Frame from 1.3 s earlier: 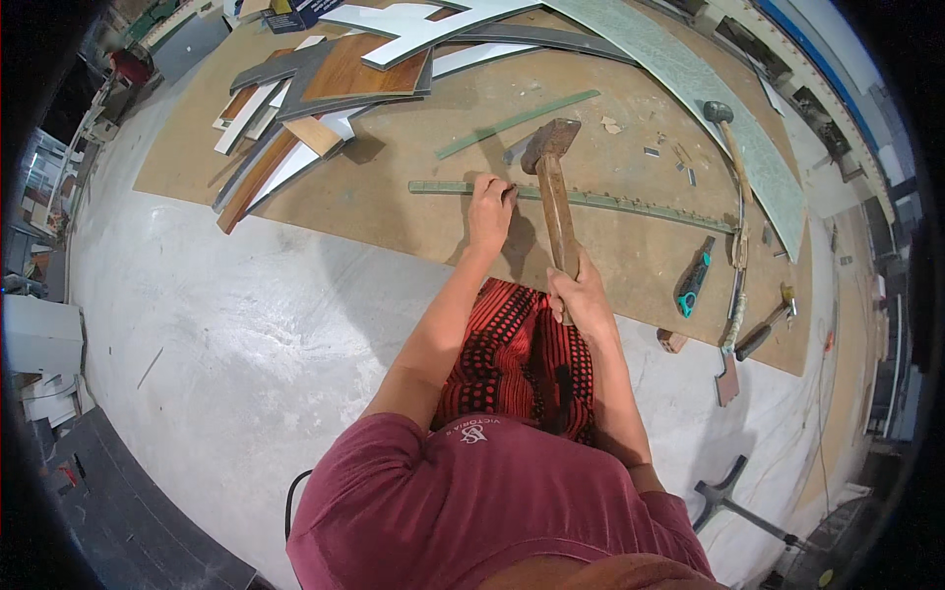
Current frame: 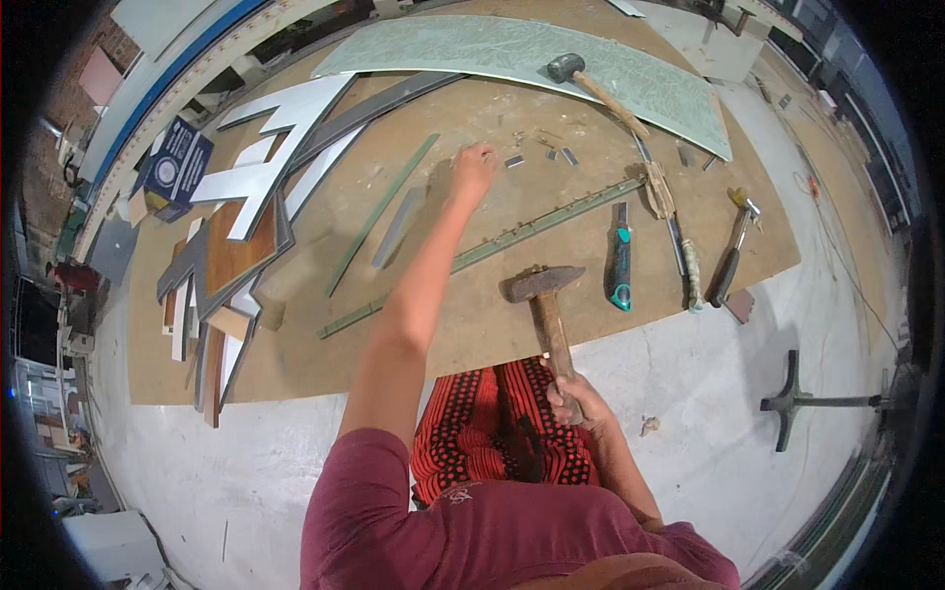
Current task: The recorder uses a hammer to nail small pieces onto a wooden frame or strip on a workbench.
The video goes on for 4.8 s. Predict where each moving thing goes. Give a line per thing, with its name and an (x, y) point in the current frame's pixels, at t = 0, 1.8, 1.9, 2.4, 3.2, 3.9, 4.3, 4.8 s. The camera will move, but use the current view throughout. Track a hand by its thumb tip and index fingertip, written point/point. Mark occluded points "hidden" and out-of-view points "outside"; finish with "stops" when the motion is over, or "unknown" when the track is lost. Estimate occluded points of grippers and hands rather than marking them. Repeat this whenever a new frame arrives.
large hammer with wooden handle: (551, 322) (560, 318) (560, 318) (525, 316) (383, 307) (508, 333) (554, 323) (551, 320)
long green strip studded with nails: (495, 246) (495, 246) (495, 246) (495, 246) (481, 244) (489, 244) (497, 240) (512, 231)
left hand: (494, 156)/(489, 148) (372, 297)/(368, 299) (375, 297)/(369, 299) (379, 300)/(372, 297) (374, 304)/(367, 302) (377, 305)/(366, 295) (394, 301)/(384, 291) (424, 266)/(405, 240)
right hand: (562, 378)/(543, 364) (568, 366)/(552, 349) (567, 365)/(552, 349) (535, 374)/(535, 359) (427, 360)/(426, 328) (523, 400)/(521, 370) (562, 372)/(548, 357) (553, 370)/(544, 362)

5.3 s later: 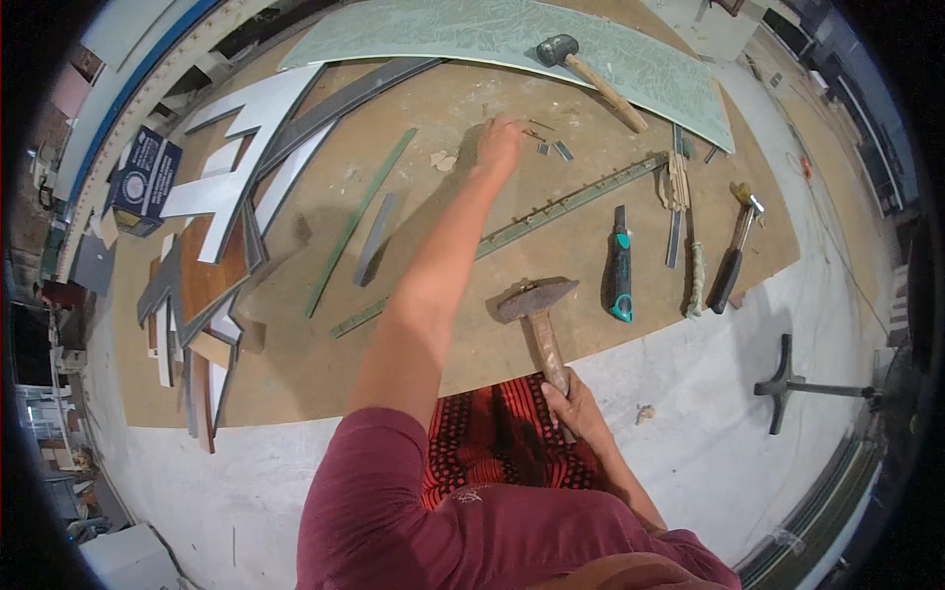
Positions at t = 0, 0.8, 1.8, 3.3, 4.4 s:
large hammer with wooden handle: (543, 336) (554, 327) (551, 326) (380, 312) (376, 315)
long green strip studded with nails: (509, 233) (509, 233) (509, 233) (496, 224) (489, 229)
left hand: (520, 135)/(525, 129) (373, 220)/(370, 209) (352, 306)/(344, 301) (367, 304)/(329, 292) (364, 308)/(354, 310)
right hand: (545, 385)/(552, 379) (553, 376)/(553, 369) (551, 370)/(555, 368) (420, 364)/(417, 325) (418, 367)/(416, 322)

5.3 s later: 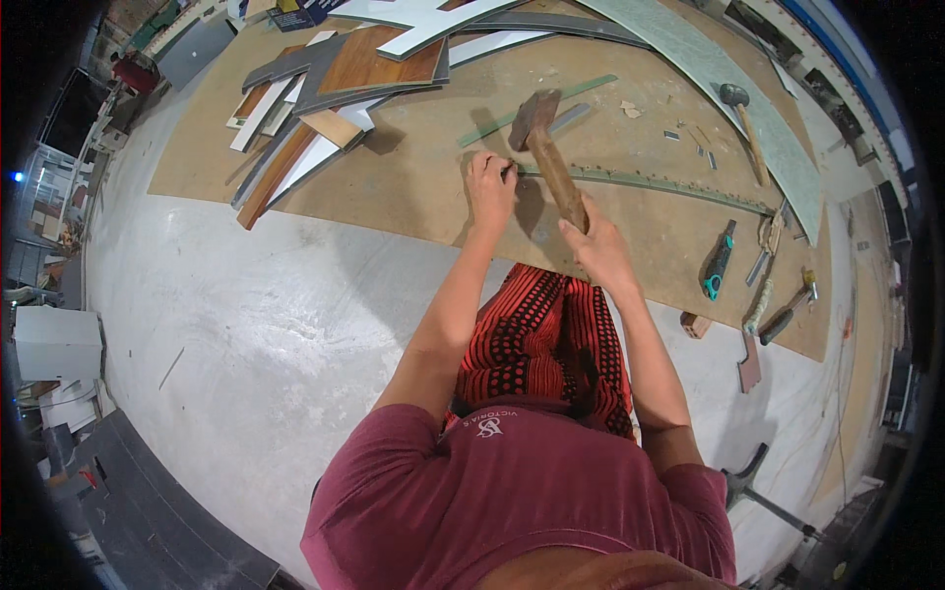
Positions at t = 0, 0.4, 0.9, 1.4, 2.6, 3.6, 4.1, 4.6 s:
large hammer with wooden handle: (552, 165) (560, 195) (610, 251) (654, 272) stops
left hand: (512, 170)/(504, 165) (511, 175)/(505, 166) (507, 175)/(501, 164) (625, 113)/(622, 105) (436, 143)/(444, 142) (490, 157)/(490, 164) stops
right hand: (566, 222)/(578, 188) (573, 256)/(582, 222) (611, 307)/(613, 282) (646, 312)/(637, 305) (653, 303)/(644, 308) stops

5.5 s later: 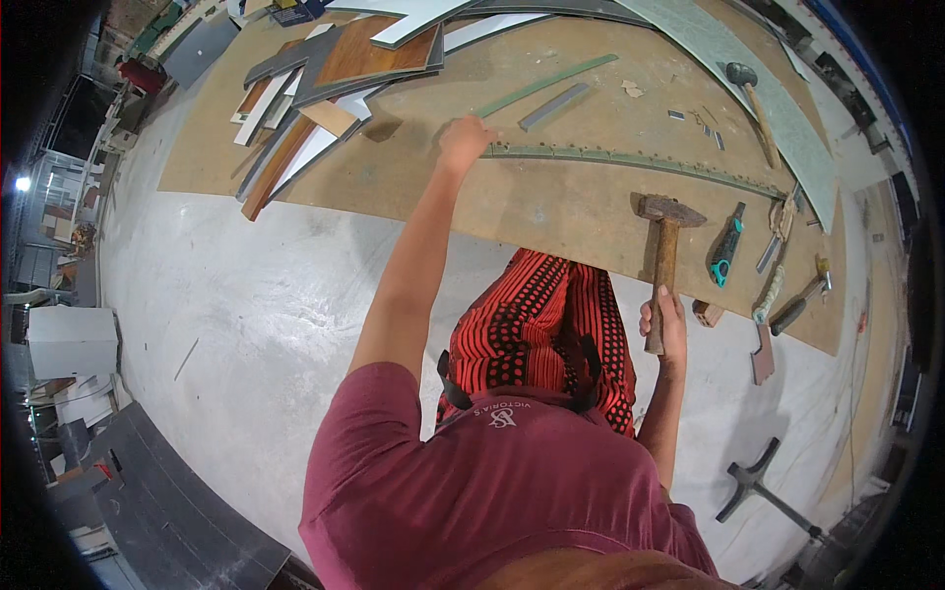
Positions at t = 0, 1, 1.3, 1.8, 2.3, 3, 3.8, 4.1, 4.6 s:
large hammer with wooden handle: (666, 254) (666, 254) (666, 255) (667, 254) (666, 254) (665, 255) (666, 254) (654, 236) (525, 150)
left hand: (497, 138)/(483, 131) (485, 141)/(484, 150) (485, 143)/(489, 145) (479, 142)/(478, 139) (481, 140)/(476, 140) (486, 146)/(481, 145) (489, 149)/(485, 148) stops
right hand: (663, 286)/(656, 295) (665, 285)/(656, 294) (664, 286)/(656, 295) (665, 286)/(657, 296) (664, 286)/(656, 294) (664, 285)/(654, 293) (660, 285)/(653, 291) (647, 274)/(644, 277) (543, 208)/(557, 171)

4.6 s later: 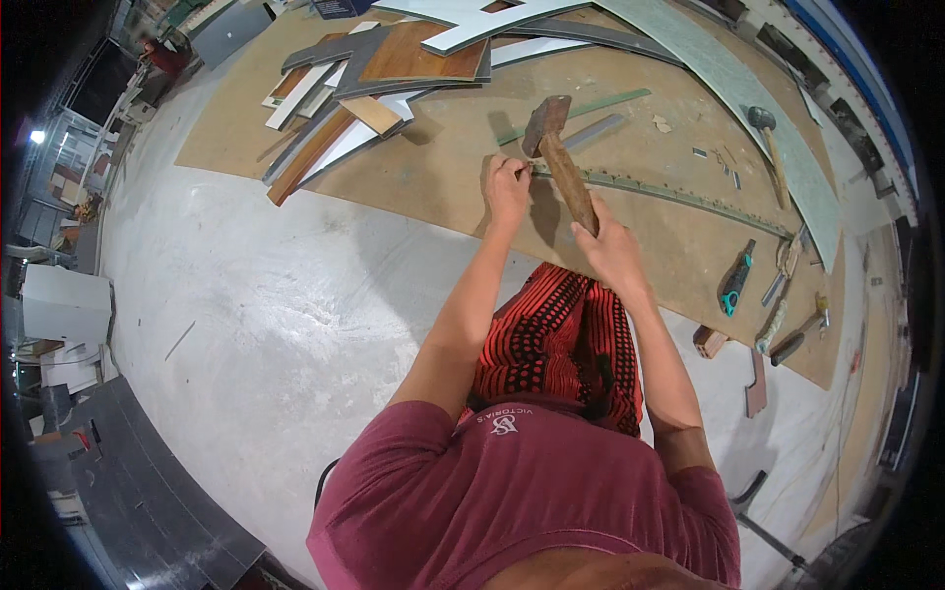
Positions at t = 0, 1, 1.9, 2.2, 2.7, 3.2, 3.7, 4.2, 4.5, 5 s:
large hammer with wooden handle: (564, 170) (554, 169) (563, 166) (580, 159) (563, 163) (565, 172) (611, 192) (654, 187) (651, 200) (669, 209)
left hand: (525, 170)/(521, 167) (525, 172)/(518, 167) (523, 176)/(513, 160) (525, 177)/(522, 161) (519, 175)/(511, 156) (525, 180)/(511, 149) (570, 186)/(567, 170) stops
right hand: (577, 227)/(591, 193) (570, 225)/(586, 191) (579, 222)/(595, 186) (592, 217)/(612, 184) (578, 222)/(595, 184) (580, 231)/(596, 195) (621, 246)/(639, 214) (652, 243)/(672, 220) (645, 250)/(665, 224) (664, 258)/(687, 235)

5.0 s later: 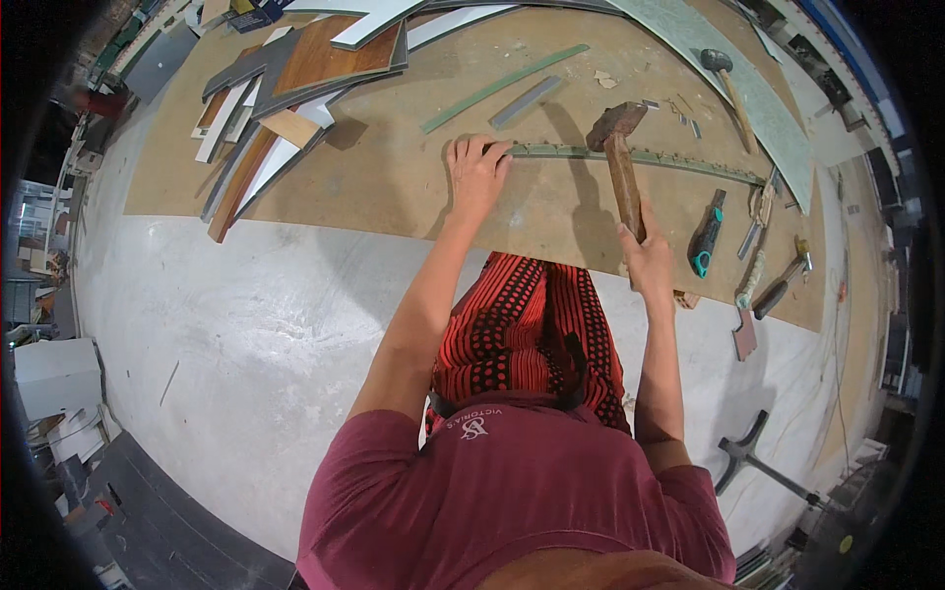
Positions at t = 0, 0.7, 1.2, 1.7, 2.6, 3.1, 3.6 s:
large hammer with wooden handle: (622, 174) (660, 181) (684, 185) (724, 255) (769, 263) (767, 259) (787, 248)
long green strip studded with nails: (623, 153) (625, 157) (623, 152) (631, 154) (516, 45) (490, 50) (479, 61)
left hand: (507, 160)/(508, 145) (504, 164)/(503, 146) (503, 161)/(502, 144) (495, 163)/(493, 141) (388, 144)/(376, 136) (385, 131)/(372, 124) (407, 177)/(392, 163)
right hand: (624, 228)/(646, 198) (656, 230)/(681, 203) (674, 230)/(695, 208) (706, 301)/(718, 276) (781, 272)/(770, 276) (765, 265)/(765, 272) (753, 246)/(763, 229)

